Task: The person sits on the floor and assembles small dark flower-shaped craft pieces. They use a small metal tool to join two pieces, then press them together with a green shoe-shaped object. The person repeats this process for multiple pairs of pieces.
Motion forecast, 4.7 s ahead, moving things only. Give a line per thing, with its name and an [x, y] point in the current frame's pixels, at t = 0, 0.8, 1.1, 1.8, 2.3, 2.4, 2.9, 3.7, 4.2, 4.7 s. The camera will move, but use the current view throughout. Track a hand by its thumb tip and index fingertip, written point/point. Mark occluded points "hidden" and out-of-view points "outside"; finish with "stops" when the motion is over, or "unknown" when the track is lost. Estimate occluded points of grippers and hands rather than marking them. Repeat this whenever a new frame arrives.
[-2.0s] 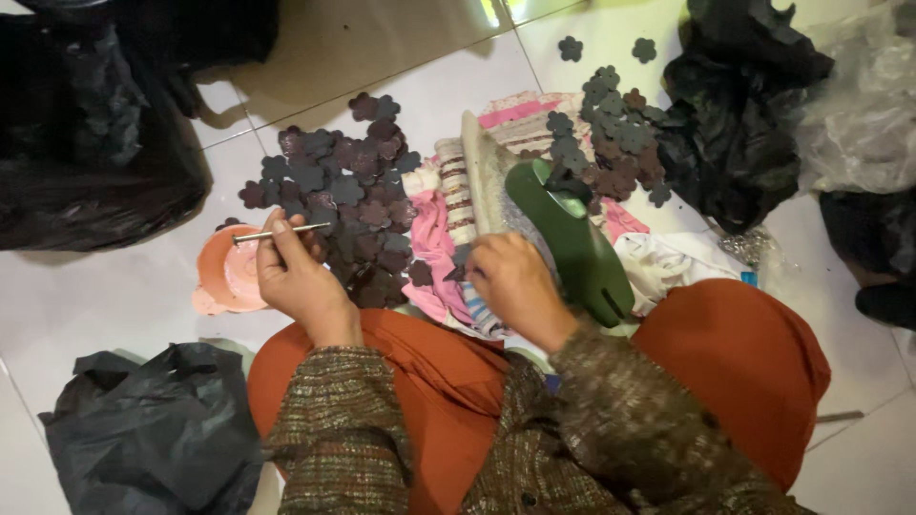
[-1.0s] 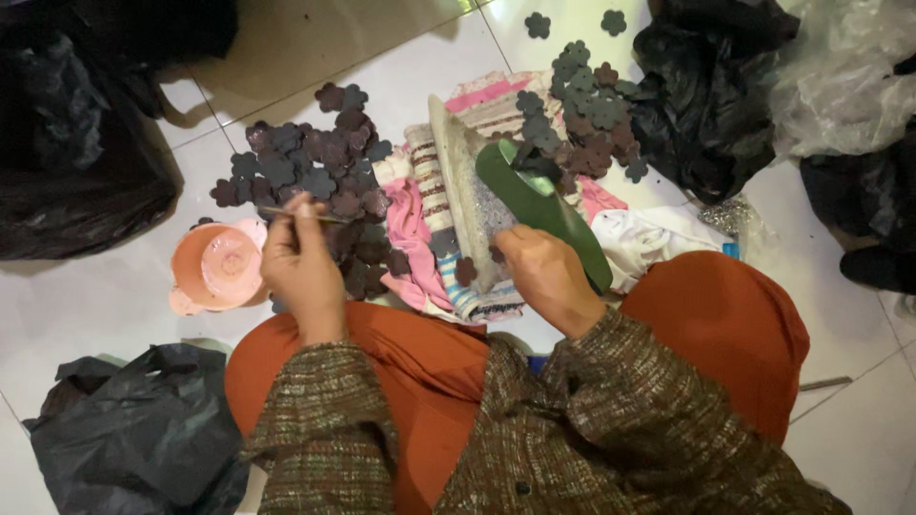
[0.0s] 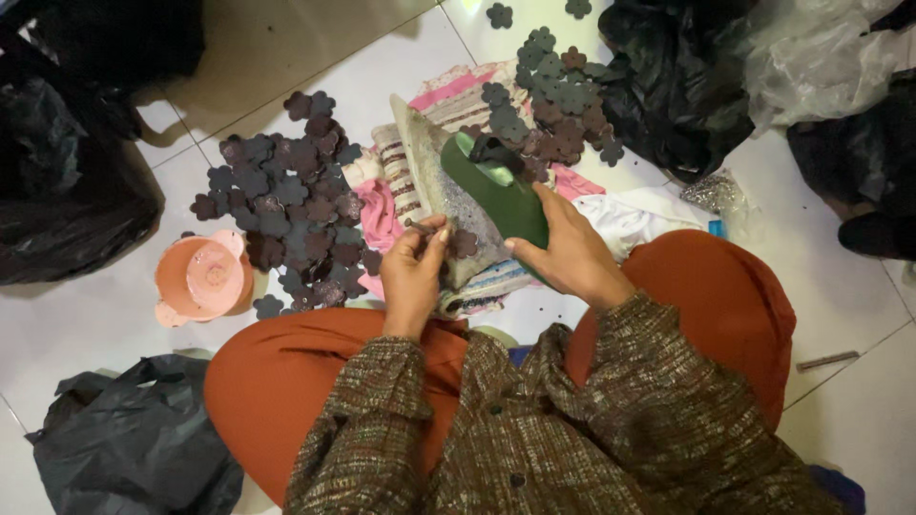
green shoe-shaped last: [499, 197] [496, 195] [499, 189] [510, 265] [517, 258] [579, 246] [534, 263] [502, 195] [503, 209] [503, 209]
thin metal punch tool: [437, 235] [461, 237] [472, 237] hidden hidden hidden hidden [475, 246] [463, 267] [368, 253]
dark flower piece: [464, 243] [464, 243] [464, 243] hidden hidden hidden hidden hidden [481, 249] [496, 251]
left hand: [444, 234]/[444, 223] [465, 242]/[469, 232] [464, 245]/[471, 232] [471, 260]/[469, 254] [478, 248]/[478, 238] [479, 244]/[483, 229] [480, 249]/[479, 236] [472, 255]/[477, 231] [469, 272]/[473, 249] [387, 255]/[384, 240]
right hand: [511, 245]/[542, 185] [514, 271]/[542, 181] [522, 266]/[548, 178] [537, 337]/[569, 250] [550, 345]/[574, 247] [577, 358]/[600, 275] [558, 350]/[594, 260] [513, 266]/[547, 181] [496, 260]/[500, 233] [512, 255]/[513, 230]

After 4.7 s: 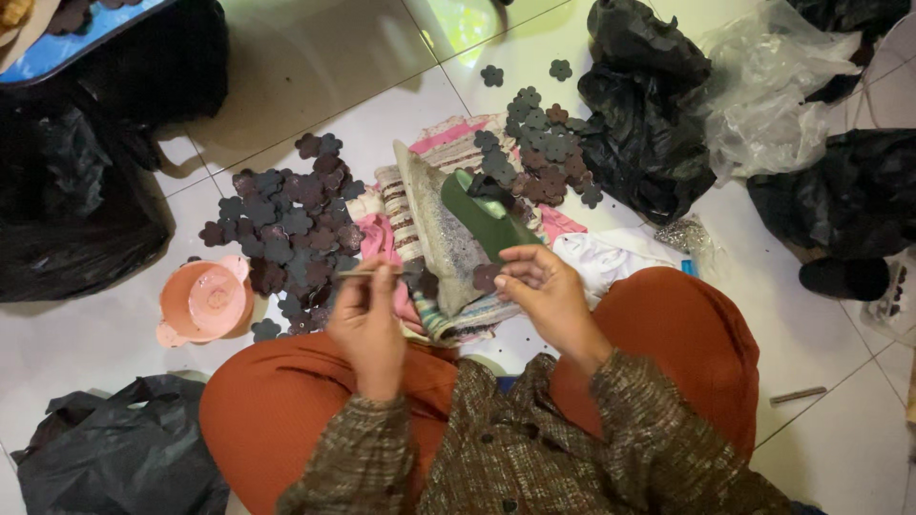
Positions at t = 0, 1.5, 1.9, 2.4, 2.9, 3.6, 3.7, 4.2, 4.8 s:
thin metal punch tool: [366, 273] [414, 274] [406, 279] [410, 278] [414, 277] [425, 282] [426, 283] [385, 273] [383, 269]
dark flower piece: [487, 276] [445, 280] [429, 281] [435, 287] [442, 286] [452, 285] [451, 286] [462, 278] [461, 275]
left hand: [384, 276]/[382, 261] [425, 278]/[433, 270] [414, 277]/[420, 270] [422, 280]/[429, 276] [426, 280]/[432, 271] [438, 285]/[442, 276] [438, 285]/[442, 276] [381, 266]/[387, 255] [387, 265]/[387, 256]
right hand: [502, 280]/[503, 256] [464, 283]/[467, 273] [462, 308]/[463, 301] [461, 294]/[455, 279] [458, 297]/[455, 283] [481, 276]/[472, 261] [469, 282]/[466, 270] [475, 278]/[477, 267] [459, 321]/[459, 305]

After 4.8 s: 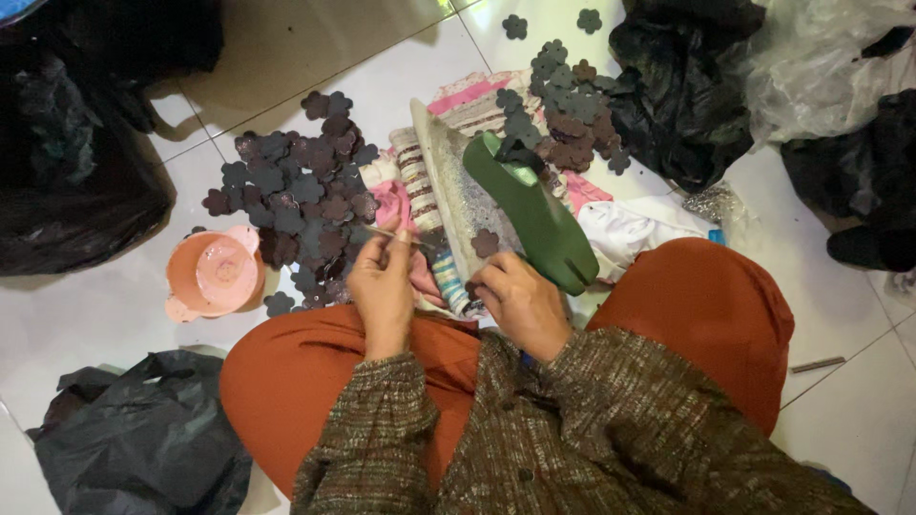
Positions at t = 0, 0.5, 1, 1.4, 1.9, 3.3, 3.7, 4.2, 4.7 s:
green shoe-shaped last: [528, 212] [513, 197] [510, 198] [509, 196] [506, 196] [553, 245] [533, 262] [540, 251] [523, 195]
thin metal punch tool: [396, 237] [429, 237] [441, 239] [441, 240] [473, 238] hidden hidden hidden [480, 239]
left hand: [401, 234]/[400, 224] [432, 239]/[433, 230] [453, 243]/[455, 236] [452, 242]/[455, 234] [480, 245]/[480, 237] [489, 245]/[491, 232] [492, 248]/[493, 239] [492, 251]/[491, 239] [483, 244]/[484, 227]
right hand: [479, 292]/[478, 275] [529, 230]/[545, 205] [520, 222]/[549, 193] [517, 221]/[547, 191] [510, 267]/[549, 184] [555, 338]/[598, 255] [546, 331]/[584, 244] [545, 336]/[581, 279] [520, 255]/[566, 183]

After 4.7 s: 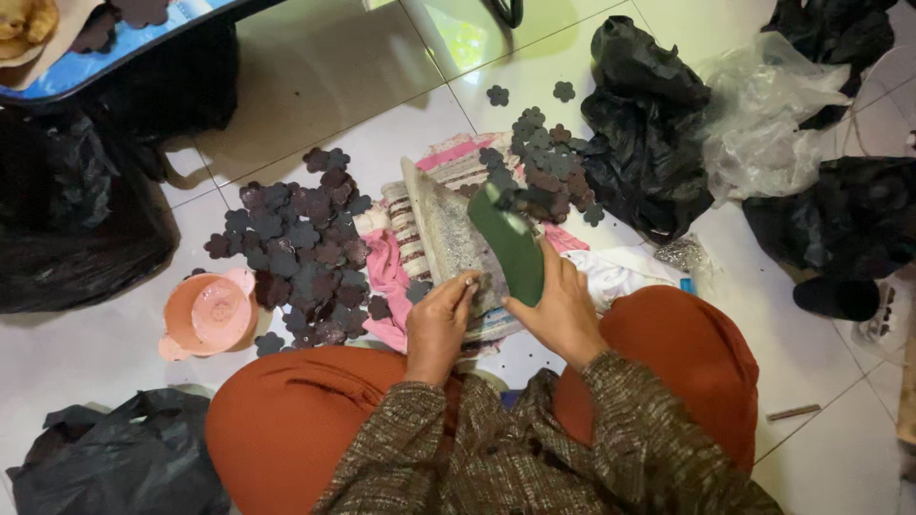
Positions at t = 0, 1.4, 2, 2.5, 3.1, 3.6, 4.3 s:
green shoe-shaped last: [510, 243] [519, 267] stops
thin metal punch tool: [469, 283] [222, 291] [242, 287] [399, 291] [385, 288] [391, 306] [404, 315]
dark brown flower piece: hidden hidden hidden [431, 290] [409, 305] [418, 301] [436, 299]
dark grey flower piece: hidden hidden hidden hidden [394, 329] [406, 332] [422, 325]
left hand: [472, 288]/[473, 272] [213, 286]/[215, 275] [242, 280]/[242, 271] [406, 296]/[416, 284] [394, 295]/[401, 286] [400, 299]/[407, 303] [411, 316]/[422, 323]
right hand: [507, 299]/[550, 232] [433, 288]/[428, 273] [357, 314]/[360, 299] [442, 306]/[437, 288] [410, 333]/[416, 284] [420, 318]/[422, 306] [454, 304]/[448, 285]

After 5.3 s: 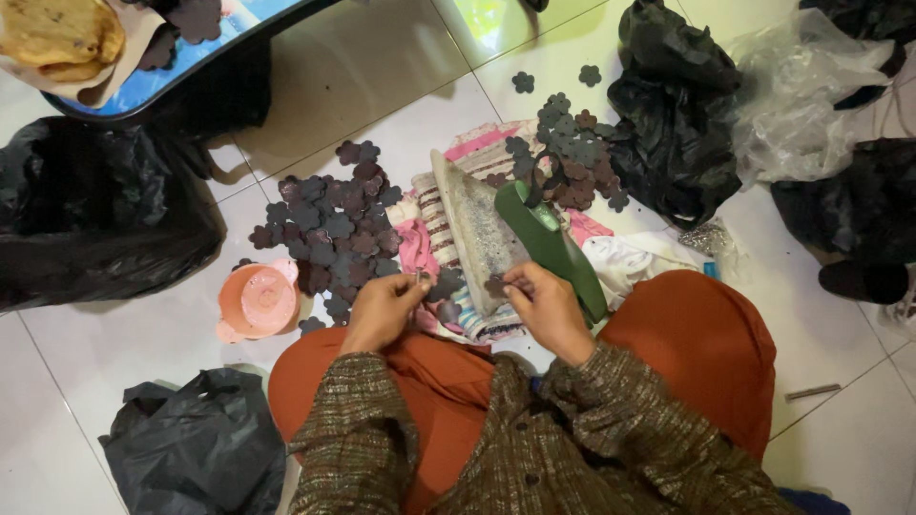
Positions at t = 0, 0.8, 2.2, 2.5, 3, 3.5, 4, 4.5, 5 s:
thin metal punch tool: [419, 283] [435, 256] [442, 276] [470, 290] [468, 289] [425, 261] [406, 249] [397, 259] [404, 261]
dark brown flower piece: [497, 285] [490, 291] [468, 256] [468, 256] [468, 256] [468, 256] [465, 256] [475, 257] [476, 257]
dark grey flower piece: [448, 280] [462, 259] [480, 284] stops
left hand: [427, 285]/[423, 296] [449, 251]/[446, 252] [450, 277]/[444, 270] [473, 300]/[470, 284] [475, 298]/[468, 279] [437, 267]/[429, 248] [418, 260]/[419, 250] [408, 256]/[405, 244] [412, 258]/[413, 245]
right hand: [506, 288]/[506, 280] [488, 303]/[492, 277] [499, 338]/[501, 324] [511, 297]/[511, 287] [525, 292]/[518, 272] [474, 302]/[476, 271] [472, 281]/[466, 259] [491, 287]/[480, 267] [489, 303]/[485, 279]

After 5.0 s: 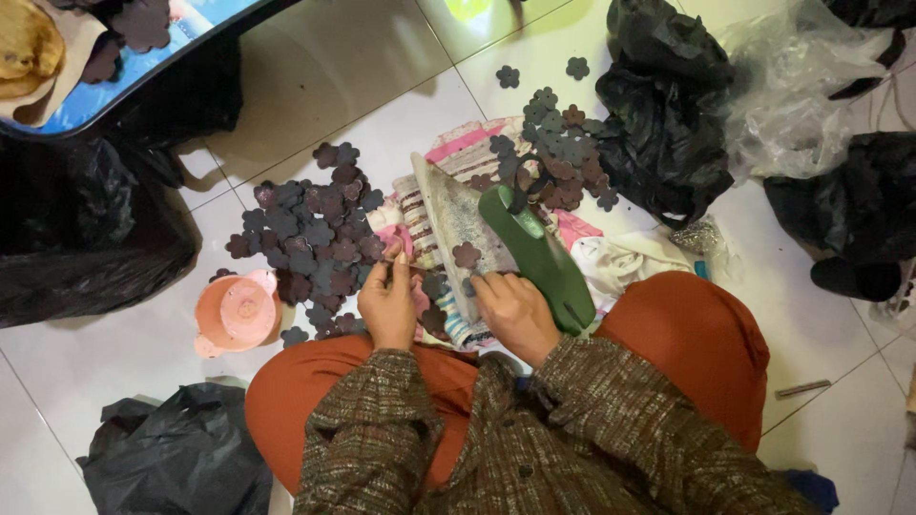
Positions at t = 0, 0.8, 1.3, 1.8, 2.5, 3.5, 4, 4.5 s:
green shoe-shaped last: [537, 256] [537, 256] [537, 256] [537, 256] [526, 249] [530, 241] [639, 339] [553, 299]
thin metal punch tool: [392, 260] [440, 282] [402, 276] [407, 265] [436, 265] [481, 280] hidden hidden
dark brown flower piece: [467, 255] [467, 255] [465, 254] [469, 262] [474, 281] hidden hidden hidden
left hand: [400, 257]/[401, 244] [455, 287]/[457, 273] [415, 271]/[408, 263] [421, 264]/[417, 250] [448, 270]/[444, 252] [467, 291]/[482, 271] [480, 282]/[484, 267] [484, 280]/[489, 266]
right hand: [480, 301]/[475, 278] [506, 285]/[492, 270] [478, 284]/[475, 265] [487, 279]/[484, 270] [549, 275]/[546, 262] [531, 305]/[574, 236] [563, 359]/[595, 302] [555, 378]/[579, 312]

